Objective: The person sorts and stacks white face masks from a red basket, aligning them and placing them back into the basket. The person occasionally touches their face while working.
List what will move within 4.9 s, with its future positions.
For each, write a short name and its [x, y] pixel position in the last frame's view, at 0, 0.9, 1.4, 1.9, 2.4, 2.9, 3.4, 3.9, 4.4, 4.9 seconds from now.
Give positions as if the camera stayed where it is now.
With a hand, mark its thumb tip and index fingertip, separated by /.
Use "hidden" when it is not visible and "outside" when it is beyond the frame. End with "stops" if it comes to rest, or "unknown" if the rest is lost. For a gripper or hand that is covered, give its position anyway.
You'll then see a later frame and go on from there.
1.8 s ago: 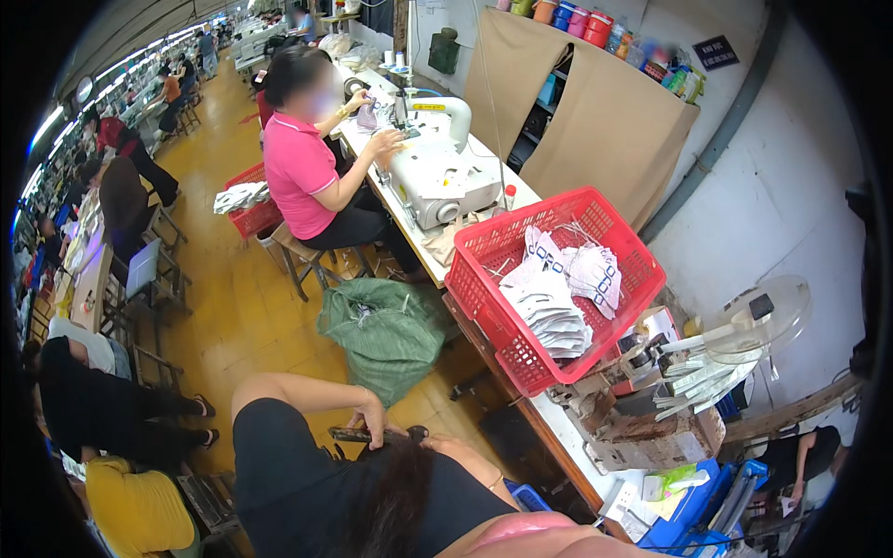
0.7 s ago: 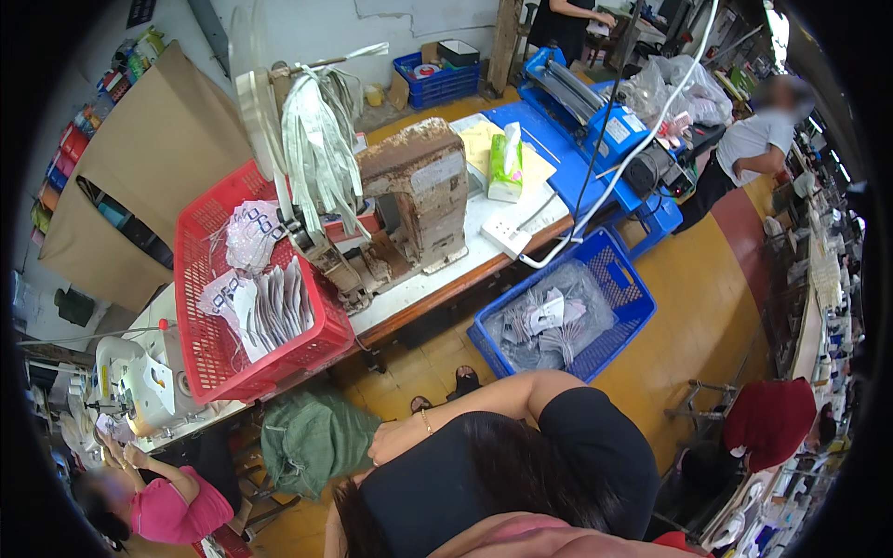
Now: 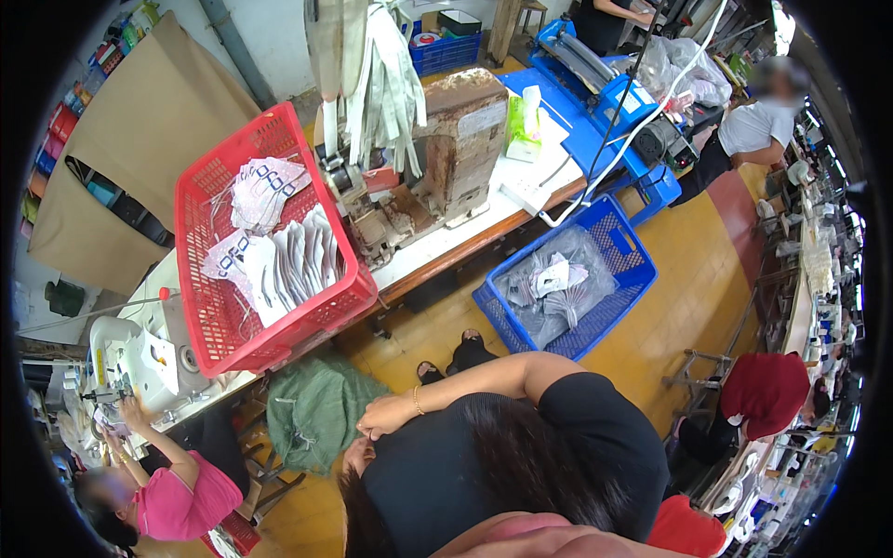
bunch of pink patterned pieces with blue buckles: [230, 258] [230, 258] [230, 258] [230, 258] [245, 263] [242, 254] [241, 251] [232, 244] [241, 239] [223, 231]
left hand: [377, 445]/[374, 440] [360, 412]/[353, 404] [291, 373]/[288, 368] [245, 299]/[241, 297] [263, 271]/[265, 267] [250, 262]/[247, 260] [249, 261]/[233, 260] [229, 261]/[230, 255] [247, 263]/[241, 261] [228, 237]/[236, 245]
right hand: [376, 440]/[377, 433] [352, 404]/[351, 397] [304, 319]/[304, 315] [294, 273]/[299, 270] [275, 289]/[261, 274] [296, 292]/[278, 285] [287, 291]/[274, 281] [230, 260]/[252, 243] [252, 239]/[255, 236] [232, 233]/[236, 236]

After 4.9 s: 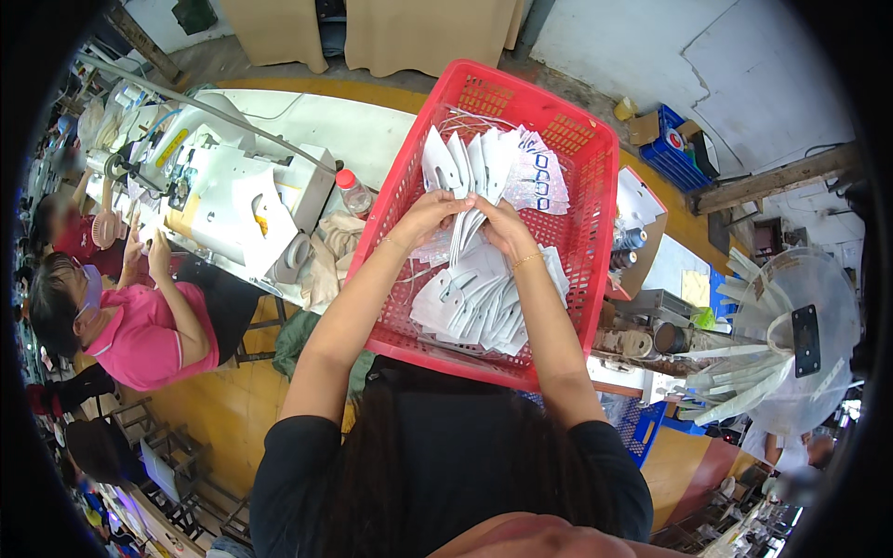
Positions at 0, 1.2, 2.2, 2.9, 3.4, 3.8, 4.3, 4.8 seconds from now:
bunch of pink patterned pieces with blue buckles: [466, 181] [457, 211] [458, 213] [450, 209] [450, 205] [454, 206] [473, 231] [483, 241]
left hand: [469, 197]/[465, 208] [459, 220]/[465, 221] [467, 222]/[468, 210] [473, 232]/[471, 213] [479, 239]/[474, 212] [474, 253]/[474, 209] [488, 274]/[493, 231] [494, 286]/[497, 235]
right hand: [472, 195]/[466, 194] [486, 222]/[486, 223] [468, 235]/[479, 216] [460, 244]/[487, 211] [480, 242]/[487, 215] [495, 228]/[502, 209] [526, 238]/[517, 208] [503, 236]/[530, 229]

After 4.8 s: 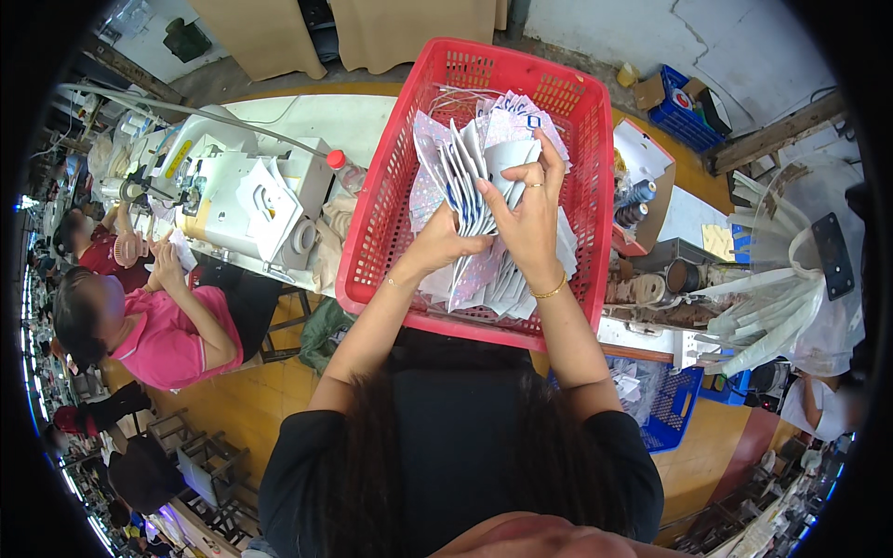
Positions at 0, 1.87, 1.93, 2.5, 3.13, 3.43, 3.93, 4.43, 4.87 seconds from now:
bunch of pink patterned pieces with blue buckles: [469, 195] [447, 197] [448, 197] [433, 183] [412, 176] [407, 173] [409, 176] [406, 173] [410, 162]
second bunch of pink patterned pieces with blue buckles: [523, 126] [523, 126] [523, 126] [523, 126] [519, 141] [520, 140] [524, 133] [553, 99] [473, 100]
left hand: [488, 241]/[485, 190] [430, 195]/[460, 190] [430, 195]/[460, 191] [423, 191]/[439, 191] [418, 185]/[426, 187] [421, 186]/[426, 191] [421, 185]/[425, 184] [417, 179]/[418, 170] [440, 159]/[439, 142]
right hand: [483, 185]/[510, 174] [559, 539]/[466, 555] [558, 537]/[463, 555] [592, 499]/[494, 522] [526, 148]/[524, 150] [514, 143]/[522, 145] [530, 133]/[542, 120] [562, 116]/[570, 102] [502, 143]/[495, 132]

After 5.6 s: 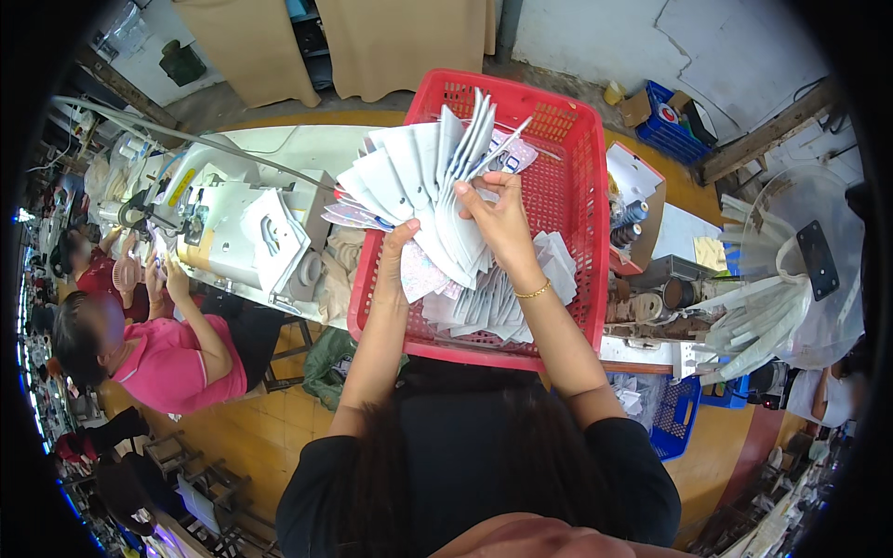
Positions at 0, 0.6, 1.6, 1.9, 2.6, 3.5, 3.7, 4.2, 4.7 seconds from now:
bunch of pink patterned pieces with blue buckles: [388, 230] [384, 218] [442, 238] [420, 242] [438, 216] [441, 219] [419, 217] [432, 216] [437, 214]
second bunch of pink patterned pieces with blue buckles: [435, 181] [455, 185] [469, 174] [454, 176] [483, 186] [521, 203] [559, 207] [471, 182] [464, 183]
left hand: [414, 222]/[433, 201] [430, 222]/[439, 200] [454, 256]/[449, 227] [436, 224]/[447, 217] [452, 225]/[461, 220] [471, 232]/[473, 224] [444, 228]/[450, 217] [466, 222]/[464, 212] [462, 211]/[462, 203]
right hand: [458, 188]/[487, 177] [477, 214]/[504, 178] [479, 228]/[507, 188] [489, 226]/[516, 192] [474, 238]/[522, 202] [515, 237]/[545, 191] [525, 230]/[586, 198] [489, 232]/[527, 187] [474, 230]/[517, 188]

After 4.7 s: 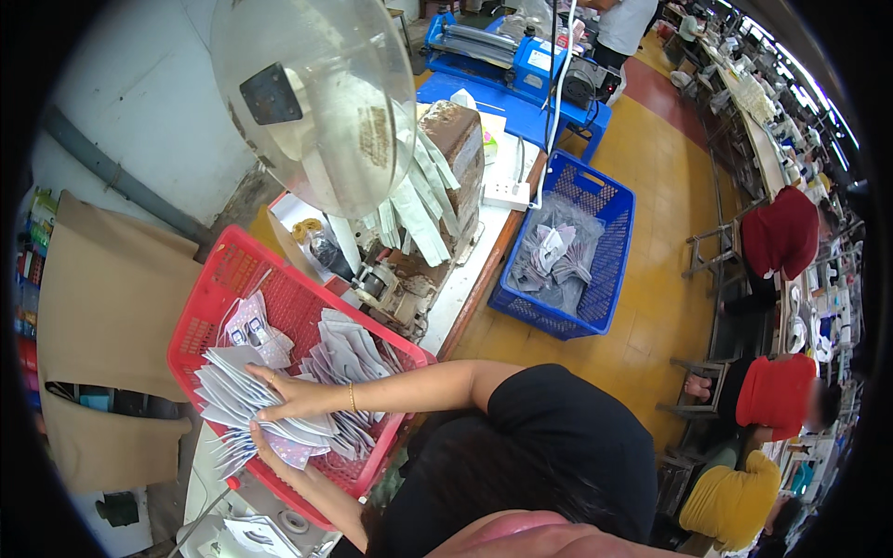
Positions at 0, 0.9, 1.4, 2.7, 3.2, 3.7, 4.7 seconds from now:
left hand: [254, 421]/[260, 404] [258, 440]/[262, 419] [280, 444]/[271, 420] [269, 447]/[278, 426] [261, 440]/[271, 420] [266, 434]/[277, 417] [277, 430]/[292, 411]
right hand: [268, 421]/[251, 363] [266, 405]/[255, 353] [269, 429]/[265, 380] [273, 380]/[275, 360] [283, 381]/[252, 387] [279, 386]/[278, 382] [274, 381]/[248, 367]

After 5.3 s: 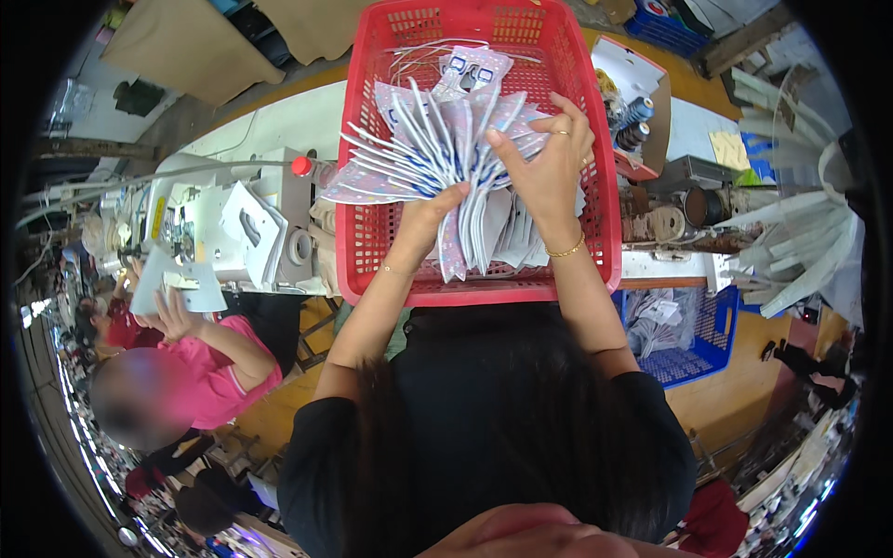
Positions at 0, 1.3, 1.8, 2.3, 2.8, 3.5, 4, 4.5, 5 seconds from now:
bunch of pink patterned pieces with blue buckles: [444, 170] [434, 167] [437, 151] [434, 149] [426, 151] [390, 155] [394, 144] [396, 147] [380, 146]
single pink patterned piece with blue buckles: [472, 74] [472, 74] [472, 74] [472, 74] [472, 74] [495, 54] [455, 117] hidden hidden
left hand: [463, 186]/[458, 161] [437, 176]/[468, 165] [436, 171]/[448, 157] [435, 170]/[446, 160] [427, 170]/[443, 160] [364, 168]/[404, 144] [395, 159]/[413, 140] [401, 162]/[420, 154] [389, 163]/[421, 150]
right hand: [487, 139]/[537, 125] [502, 127]/[549, 92] [473, 182]/[487, 164] [482, 182]/[489, 161] [479, 167]/[487, 153] [507, 59]/[520, 47] [433, 157]/[443, 143] [443, 170]/[436, 133] [450, 161]/[442, 124]

